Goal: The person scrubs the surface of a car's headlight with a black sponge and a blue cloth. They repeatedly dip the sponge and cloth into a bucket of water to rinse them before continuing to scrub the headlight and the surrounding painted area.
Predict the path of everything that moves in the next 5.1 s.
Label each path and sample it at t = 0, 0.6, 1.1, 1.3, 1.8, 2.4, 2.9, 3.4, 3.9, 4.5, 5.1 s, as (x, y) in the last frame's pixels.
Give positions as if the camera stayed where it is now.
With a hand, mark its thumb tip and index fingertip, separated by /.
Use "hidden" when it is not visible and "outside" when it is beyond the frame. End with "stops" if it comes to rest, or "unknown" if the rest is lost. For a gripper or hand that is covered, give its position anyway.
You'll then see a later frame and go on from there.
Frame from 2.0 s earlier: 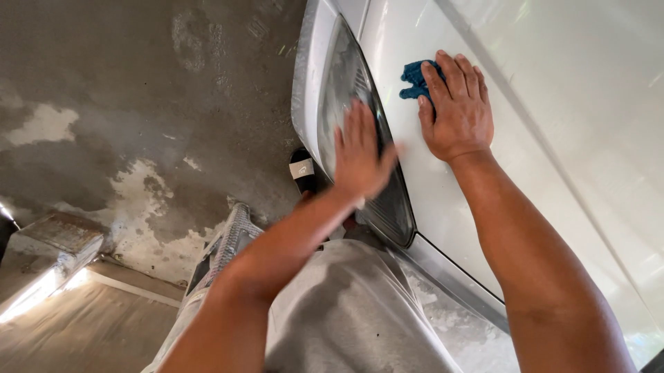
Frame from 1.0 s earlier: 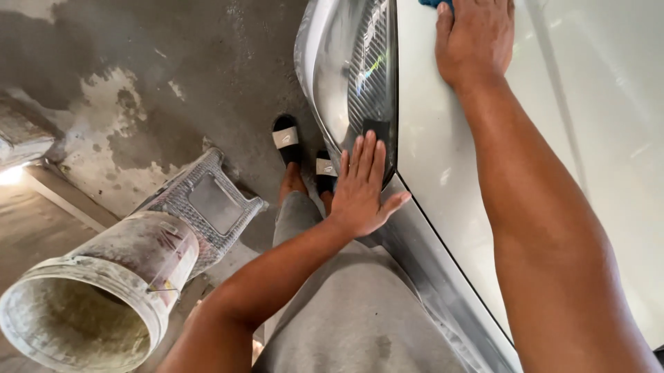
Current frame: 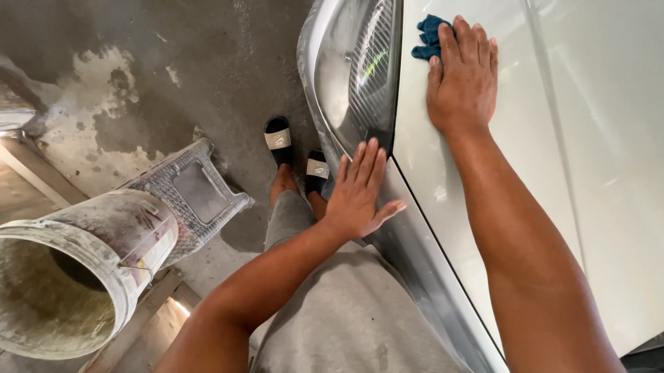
black sanding sponge: (380, 139) (363, 125) (364, 139) (346, 48) (351, 41) (365, 14) (382, 8) (350, 6) (334, 104) (332, 53) (321, 90)
blue cloth: (431, 37) (429, 37) (429, 38) (430, 38) (429, 38) (429, 38) (431, 37) (431, 38) (341, 34) (381, 39) (378, 43)
left hand: (403, 193)/(380, 140) (395, 179)/(364, 134) (399, 186)/(366, 139) (385, 81)/(347, 52) (392, 82)/(355, 47) (408, 66)/(370, 23) (421, 64)/(390, 16) (379, 43)/(351, 19) (338, 132)/(330, 109) (349, 81)/(328, 61) (346, 103)/(323, 94)
right hand: (436, 60)/(445, 26) (435, 60)/(445, 26) (434, 61)/(444, 27) (435, 62)/(445, 26) (435, 61)/(444, 27) (434, 62)/(444, 27) (435, 62)/(445, 26) (433, 62)/(444, 23) (339, 55)/(339, 28) (383, 70)/(385, 39) (383, 71)/(386, 41)

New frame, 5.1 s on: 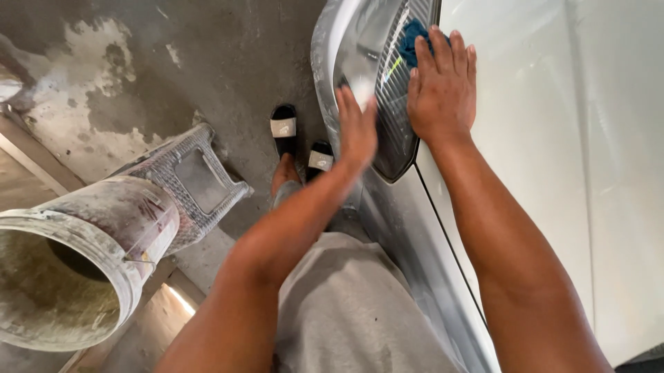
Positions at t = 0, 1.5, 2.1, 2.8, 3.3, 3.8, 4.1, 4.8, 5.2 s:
black sanding sponge: (343, 85) (385, 81) (394, 50) outside outside outside outside outside (408, 7)
blue cloth: (413, 42) (418, 40) outside outside outside outside stops
left hand: (370, 101)/(344, 89) (409, 139)/(386, 90) (405, 101)/(396, 52) outside outside outside (457, 15)/outside outside (421, 62)/(406, 18)
right hand: (415, 73)/(421, 41) (420, 68)/(427, 35) (451, 18)/outside (451, 21)/outside (449, 25)/outside (448, 27)/outside (451, 22)/outside stops

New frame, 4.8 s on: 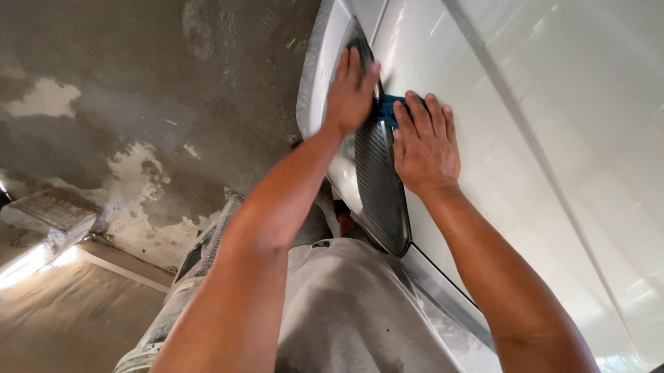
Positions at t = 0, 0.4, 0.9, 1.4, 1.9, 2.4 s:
black sanding sponge: (355, 47) (358, 125) (347, 137) (368, 151) (375, 176) (331, 207)
blue cloth: (393, 109) (390, 111) (391, 109) (390, 111) (389, 115) (330, 149)
left hand: (380, 72)/(353, 49) (384, 168)/(360, 131) (379, 176)/(349, 141) (386, 196)/(370, 159) (376, 214)/(378, 187) (330, 221)/(330, 202)
right hand: (396, 135)/(398, 104) (397, 135)/(399, 104) (397, 134)/(399, 103) (397, 134)/(398, 104) (395, 134)/(397, 103) (336, 166)/(329, 147)

